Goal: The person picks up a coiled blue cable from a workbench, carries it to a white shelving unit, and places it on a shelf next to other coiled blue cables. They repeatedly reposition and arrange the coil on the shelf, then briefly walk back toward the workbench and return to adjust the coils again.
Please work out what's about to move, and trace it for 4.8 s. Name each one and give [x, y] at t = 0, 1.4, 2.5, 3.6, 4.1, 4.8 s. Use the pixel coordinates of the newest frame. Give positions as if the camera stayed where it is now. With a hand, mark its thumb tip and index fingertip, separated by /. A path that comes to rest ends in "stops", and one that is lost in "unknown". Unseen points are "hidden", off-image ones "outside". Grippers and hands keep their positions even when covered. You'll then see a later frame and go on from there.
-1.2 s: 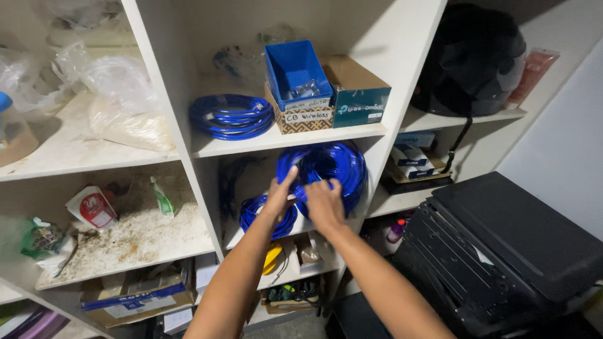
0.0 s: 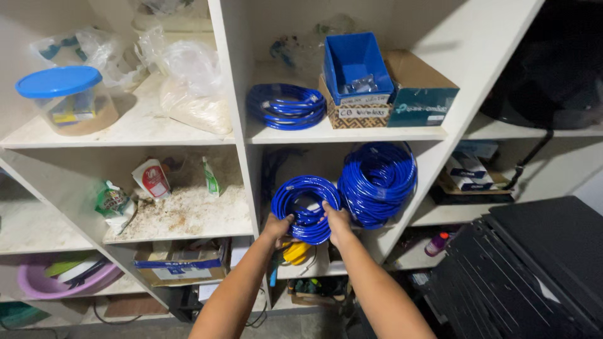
coiled blue cable: [379, 176] [379, 176] [374, 183] [313, 200] stops
left hand: [295, 211]/[295, 215] [300, 233]/[306, 212] [325, 220]/[317, 199] [294, 197]/[297, 195] [291, 192]/[287, 181] [267, 192]/[269, 186]
right hand: [322, 199]/[323, 205] [319, 208]/[324, 188] [354, 192]/[366, 187] [334, 203]/[333, 200] [339, 197]/[332, 189] [329, 200]/[325, 192]

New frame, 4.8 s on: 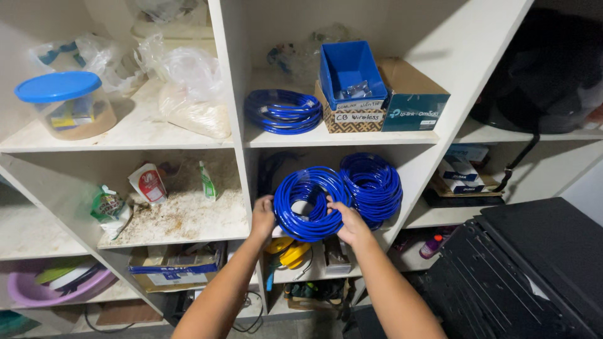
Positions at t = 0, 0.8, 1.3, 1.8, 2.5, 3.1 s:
coiled blue cable: [310, 202] [301, 206] [298, 208] [296, 205] hidden hidden
coiled blue cable: [370, 184] [370, 184] [370, 184] [363, 185] [331, 186] [314, 190]
left hand: [268, 195]/[269, 189] [288, 198]/[275, 189] [293, 210]/[282, 196] [305, 195]/[296, 182] [310, 177]/[307, 185] [296, 187]/[293, 187]
right hand: [330, 203]/[326, 196] [307, 200]/[328, 179] [307, 213]/[325, 193] [334, 194]/[350, 186] [306, 221]/[312, 202] [331, 196]/[335, 192]

